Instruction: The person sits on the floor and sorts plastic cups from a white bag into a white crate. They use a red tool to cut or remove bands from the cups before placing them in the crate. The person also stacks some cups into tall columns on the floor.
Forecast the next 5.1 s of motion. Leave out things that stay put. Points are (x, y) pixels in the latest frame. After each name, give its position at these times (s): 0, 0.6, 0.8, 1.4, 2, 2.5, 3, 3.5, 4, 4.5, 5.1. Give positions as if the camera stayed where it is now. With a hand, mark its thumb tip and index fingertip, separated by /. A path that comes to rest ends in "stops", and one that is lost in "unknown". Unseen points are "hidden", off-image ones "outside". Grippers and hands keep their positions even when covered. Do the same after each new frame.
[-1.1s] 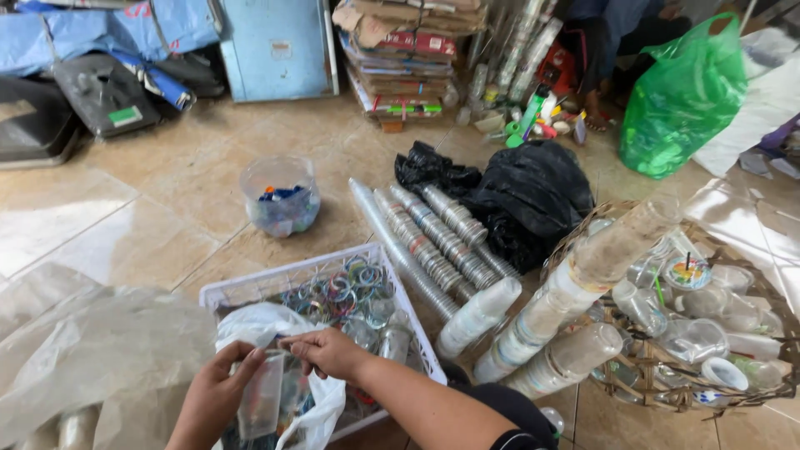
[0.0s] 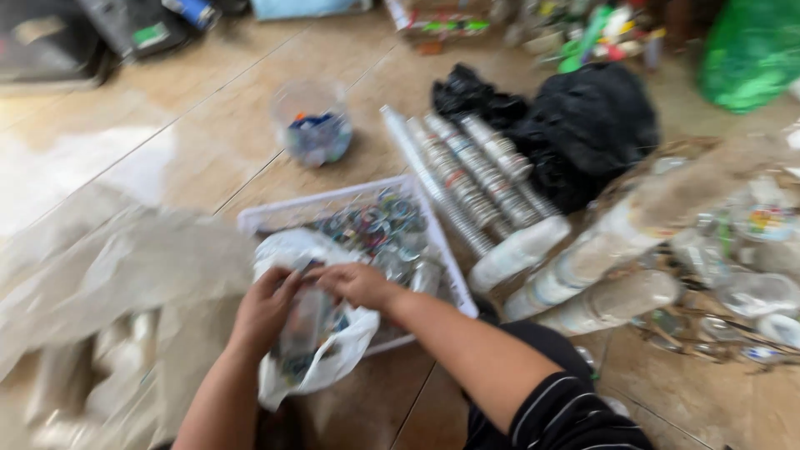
clear plastic cup: (302, 319) (312, 307) (313, 302) (299, 326) (297, 328) (299, 325) (286, 315) (288, 322) (293, 329) (299, 314) (298, 314)
red utility knife: (350, 294) (373, 294) (375, 297) (340, 301) hidden hidden (343, 302) (344, 303) hidden hidden (348, 298)
left hand: (302, 277)/(302, 283) (284, 266)/(292, 277) (280, 265)/(291, 272) (291, 285)/(300, 298) (290, 284)/(299, 300) (290, 289)/(293, 298) (270, 300)/(279, 286) (275, 294)/(287, 288) (291, 286)/(296, 297) (284, 277)/(289, 283) (277, 274)/(291, 278)
right hand: (325, 280)/(314, 275) (337, 263)/(325, 258) (333, 268)/(319, 261) (320, 289)/(309, 289) (318, 293)/(308, 292) (318, 287)/(310, 285) (321, 286)/(307, 285) (320, 286)/(307, 286) (318, 293)/(308, 294) (333, 276)/(325, 276) (326, 277)/(314, 276)

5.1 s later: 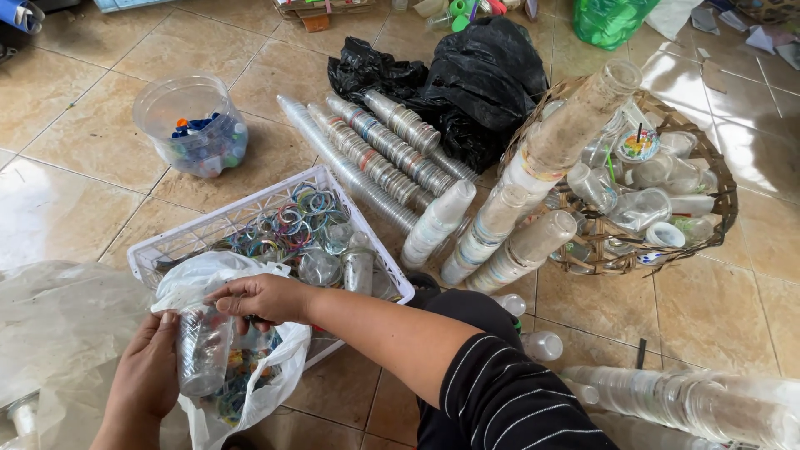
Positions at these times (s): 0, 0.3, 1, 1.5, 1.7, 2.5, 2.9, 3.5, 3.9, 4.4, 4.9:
clear plastic cup: (204, 351) (201, 356) (207, 359) (202, 346) (214, 334) (208, 338) (201, 341) (193, 338) (190, 339) (194, 322) (215, 302)
red utility knife: (254, 320) hidden hidden hidden (310, 309) (285, 310) (283, 309) (284, 294) (302, 291) (285, 287) (273, 280)
left hand: (165, 315)/(186, 314) (172, 313)/(189, 314) (193, 314)/(202, 319) (158, 312)/(166, 314) (161, 307)/(166, 306) (189, 294)/(192, 305) (189, 294)/(185, 307) (196, 304)/(172, 320) (188, 333)/(171, 328) (234, 331)/(172, 288) (157, 293)/(191, 292)
right hand: (220, 306)/(209, 307) (221, 312)/(207, 311) (223, 317)/(215, 317) (232, 293)/(232, 290) (247, 281)/(253, 284) (226, 287)/(208, 279) (230, 295)/(211, 286) (239, 273)/(223, 263) (251, 261)/(240, 255) (239, 279)/(243, 272) (231, 282)/(238, 276)

